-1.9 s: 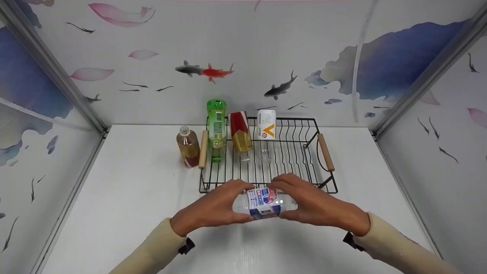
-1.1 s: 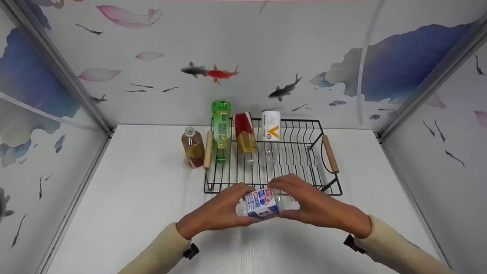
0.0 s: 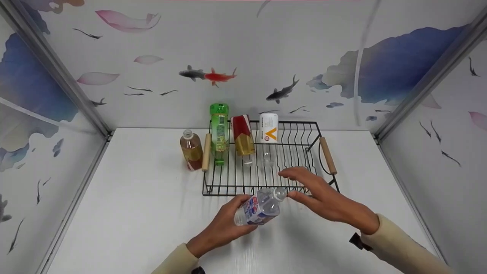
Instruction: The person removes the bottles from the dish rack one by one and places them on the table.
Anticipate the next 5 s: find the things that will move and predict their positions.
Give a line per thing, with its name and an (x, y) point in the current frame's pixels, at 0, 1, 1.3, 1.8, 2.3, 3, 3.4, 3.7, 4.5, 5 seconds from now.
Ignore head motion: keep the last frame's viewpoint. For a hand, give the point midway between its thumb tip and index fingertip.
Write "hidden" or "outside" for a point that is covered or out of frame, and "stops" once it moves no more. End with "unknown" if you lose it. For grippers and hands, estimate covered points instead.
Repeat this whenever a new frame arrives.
clear bottle with blue and white label: (259, 208) (273, 212) (278, 211) stops
left hand: (260, 211) (274, 217) (278, 216) (282, 214) (272, 216) (251, 216) (240, 210) (231, 203) (211, 182) (214, 179)
right hand: (287, 184) (290, 175) (293, 174) (295, 174) (295, 172) (296, 169) (297, 165) (296, 160) (291, 152) (284, 149)

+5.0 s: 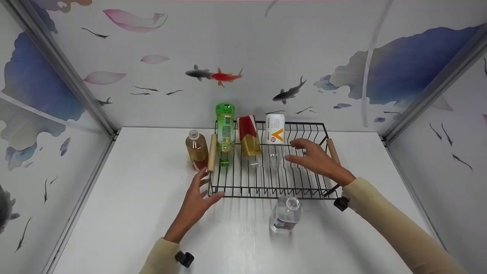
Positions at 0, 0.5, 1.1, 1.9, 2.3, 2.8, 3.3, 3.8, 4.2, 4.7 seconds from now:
clear bottle with white and orange label: (275, 140) (275, 140) (275, 140) (275, 140) (275, 140) (273, 140) (279, 137) (288, 137) (291, 139) (292, 141)
right hand: (291, 150) (291, 146) (288, 146) (283, 147) (281, 148) (279, 148) (287, 145) (295, 148) (299, 150) (302, 153)

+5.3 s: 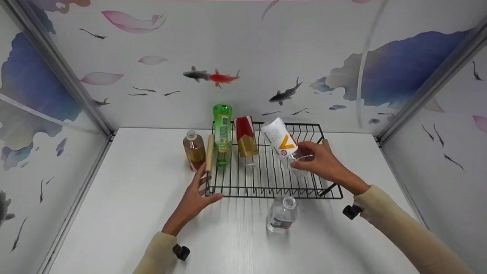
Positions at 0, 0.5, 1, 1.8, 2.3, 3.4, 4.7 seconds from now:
clear bottle with white and orange label: (285, 145) (276, 152) (271, 160) (264, 171) (261, 177) (253, 191) (249, 194)
left hand: (218, 177) (218, 178) (218, 178) (218, 179) (221, 179) (247, 191) (245, 200)
right hand: (295, 157) (289, 163) (284, 170) (280, 178) (277, 182) (264, 191) (262, 187)

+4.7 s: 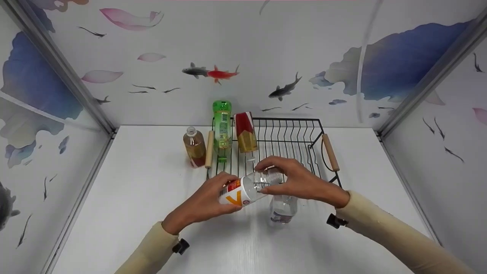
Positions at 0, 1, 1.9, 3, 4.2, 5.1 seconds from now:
clear bottle with white and orange label: (249, 189) (209, 182) (183, 178) (172, 160) (172, 156) (172, 155)
left hand: (245, 194) (213, 188) (189, 183) (179, 164) (179, 160) (173, 170)
right hand: (262, 181) (269, 168) (273, 157) (273, 152) (272, 150) (275, 149)

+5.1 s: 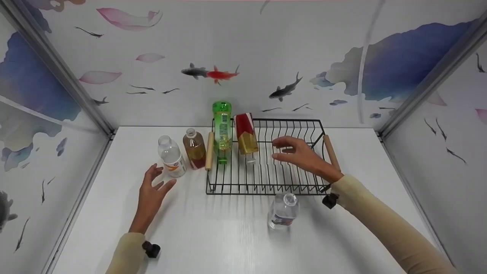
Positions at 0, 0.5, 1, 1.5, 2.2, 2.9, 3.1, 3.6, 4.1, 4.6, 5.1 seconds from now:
left hand: (172, 172) (187, 185) (211, 185) (219, 176) stops
right hand: (276, 150) (276, 150) (276, 149) (271, 148) (263, 144) (259, 144) (258, 143) (256, 143) (252, 145) (254, 145) (263, 149)

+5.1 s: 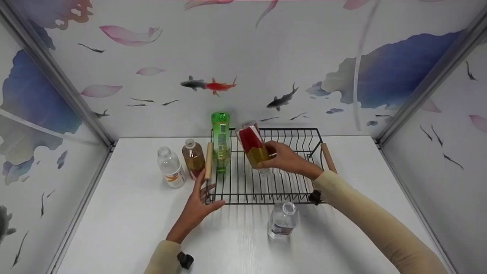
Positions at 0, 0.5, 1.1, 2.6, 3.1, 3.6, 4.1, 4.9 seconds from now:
bottle with red and gold label: (254, 148) (267, 150) (267, 156) (258, 169) (257, 172) (257, 177) (256, 180) (254, 185)
left hand: (219, 183) (219, 184) (219, 183) (217, 187) (220, 185) (226, 185) (232, 186) (246, 184)
right hand: (261, 158) (274, 161) (276, 167) (273, 177) (272, 179) (272, 181) (272, 183) (270, 185)

